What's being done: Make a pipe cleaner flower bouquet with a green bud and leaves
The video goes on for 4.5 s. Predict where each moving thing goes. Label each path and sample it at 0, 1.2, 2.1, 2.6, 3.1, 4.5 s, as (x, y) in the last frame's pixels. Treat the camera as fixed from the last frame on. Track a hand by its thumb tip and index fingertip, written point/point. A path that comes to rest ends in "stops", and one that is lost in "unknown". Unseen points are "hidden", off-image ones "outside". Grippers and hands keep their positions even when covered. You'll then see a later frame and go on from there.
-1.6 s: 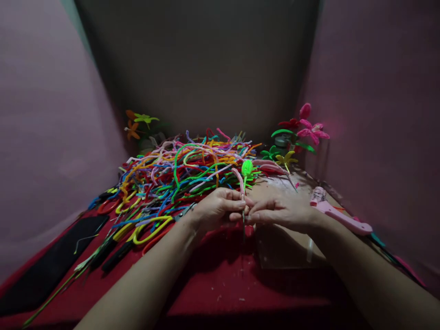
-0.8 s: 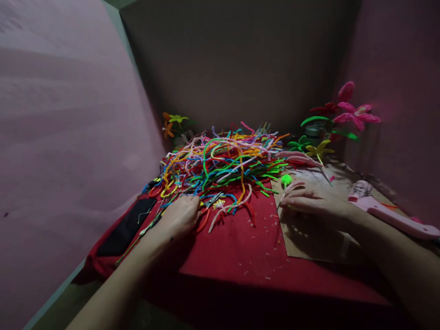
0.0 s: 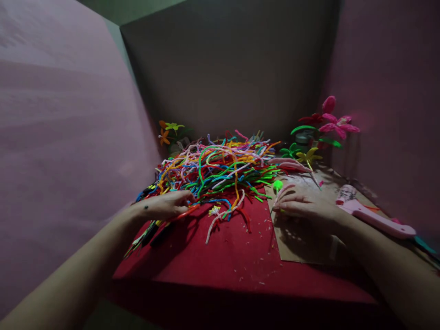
red and yellow handled scissors: (188, 210) (198, 177) (255, 232) (254, 237) (205, 230) (186, 222)
left hand: (192, 212)/(196, 208) (218, 186)/(225, 176) (274, 242)/(264, 249) (271, 241)/(258, 244) (209, 222)/(202, 224) (277, 200)/(273, 208)
right hand: (277, 207)/(275, 215) (279, 203)/(275, 211) (278, 194)/(276, 209) (278, 206)/(278, 215) (282, 204)/(278, 212) (284, 196)/(274, 198)

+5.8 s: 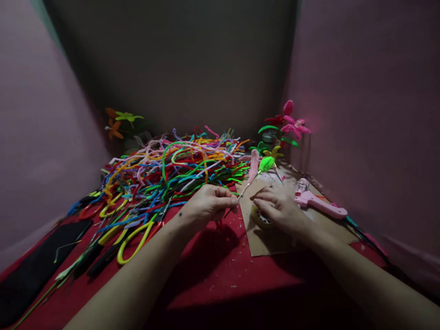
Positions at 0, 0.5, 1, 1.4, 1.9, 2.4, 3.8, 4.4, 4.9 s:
green pipe cleaner bud with pink leaf: (265, 166) (262, 154) (269, 148) (222, 162) (217, 170) (214, 163) (231, 152) (253, 146) (255, 153)
left hand: (241, 200)/(235, 209) (231, 200)/(232, 204) (222, 185)/(226, 187) (231, 189)/(234, 188) (232, 187)/(232, 190) (220, 182)/(221, 185) (209, 170)/(218, 179) (223, 184)/(223, 187) (242, 202)/(237, 213)
right hand: (251, 201)/(248, 204) (236, 181)/(243, 191) (252, 168)/(251, 178) (236, 187)/(243, 201) (234, 198)/(232, 211) (230, 201)/(230, 212) (240, 189)/(235, 187) (242, 185)/(243, 186) (246, 181)/(244, 179)

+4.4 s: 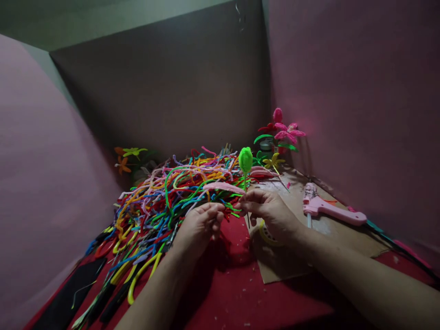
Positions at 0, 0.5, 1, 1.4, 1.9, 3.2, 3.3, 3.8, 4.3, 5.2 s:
green pipe cleaner bud with pink leaf: (245, 163) (249, 170) (257, 175) (254, 180) (263, 174) (250, 159) (249, 159) (260, 160) (261, 158) (271, 157)
left hand: (222, 206)/(224, 208) (244, 222)/(241, 235) (246, 220)/(245, 237) (245, 226)/(237, 241) (244, 221)/(242, 234) (244, 221)/(247, 228) (245, 221)/(249, 228) (246, 222)/(247, 227) (242, 219)/(243, 231) (228, 206)/(228, 203)
right hand: (241, 205)/(243, 206) (243, 201)/(242, 197) (246, 195)/(244, 198) (242, 200)/(243, 206) (248, 191)/(247, 195) (240, 212)/(246, 214) (239, 213)/(244, 214) (240, 209)/(248, 213) (239, 210)/(245, 214) (245, 200)/(249, 204)

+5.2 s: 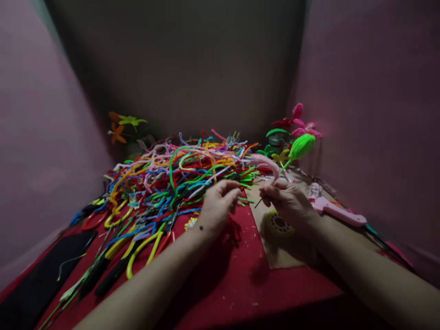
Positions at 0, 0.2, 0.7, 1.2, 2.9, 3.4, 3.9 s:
green pipe cleaner bud with pink leaf: (300, 148) (298, 145) (296, 143) (288, 147) (255, 149) (256, 152) (235, 143)
green pipe cleaner flower with pink leaf: (268, 152) (268, 152) (268, 152) (268, 152) (273, 148) (271, 139) (264, 132)
left hand: (244, 191)/(242, 189) (229, 196)/(232, 195) (226, 219)/(229, 221) (228, 199)/(231, 199) (259, 203)/(257, 210) (264, 209)/(259, 209) (250, 193)/(250, 200)
right hand: (263, 187)/(264, 193) (261, 187)/(265, 192) (263, 183)/(266, 188) (262, 183)/(263, 189) (271, 164)/(273, 163) (276, 159)/(274, 162) (264, 169)/(266, 175)

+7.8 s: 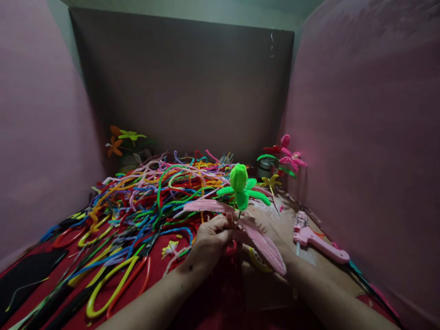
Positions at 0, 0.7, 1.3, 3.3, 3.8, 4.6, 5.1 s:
green pipe cleaner bud with pink leaf: (239, 179) (222, 167) (211, 164) (257, 184) (225, 169) (213, 164) (231, 168)
green pipe cleaner flower with pink leaf: (243, 194) (231, 181) (224, 173) (258, 199) (235, 184) (228, 180) (242, 187)
yellow pipe cleaner flower with pink leaf: (271, 182) (270, 182) (276, 166) hidden hidden (268, 182) (259, 178)
left hand: (238, 230)/(239, 235) (233, 221)/(232, 225) (231, 217)/(229, 223) (242, 234)/(241, 237) (236, 223)/(235, 229) (239, 221)/(237, 230) (243, 228)/(239, 230)
right hand: (236, 236)/(231, 225) (270, 199)/(273, 195) (266, 194)/(267, 201) unknown

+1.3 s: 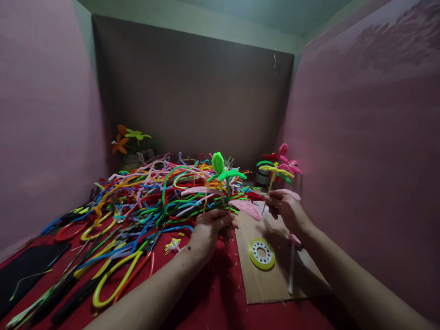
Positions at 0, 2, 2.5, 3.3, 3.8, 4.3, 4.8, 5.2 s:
green pipe cleaner bud with pink leaf: (218, 166) (258, 186) (230, 171) (221, 166) (236, 171) (232, 176) (226, 166) (226, 166)
green pipe cleaner flower with pink leaf: (229, 175) (259, 200) (239, 186) (233, 181) (245, 188) (244, 194) (237, 180) (237, 181)
yellow pipe cleaner flower with pink leaf: (276, 171) hidden hidden (269, 184) (261, 180) (264, 184) (265, 188) (266, 190)
left hand: (235, 216)/(232, 221) (245, 231)/(243, 234) (239, 221)/(238, 227) (243, 218)/(241, 226) (245, 225)/(241, 227) (241, 224)/(236, 228) (242, 221)/(238, 225) (242, 220)/(237, 226)

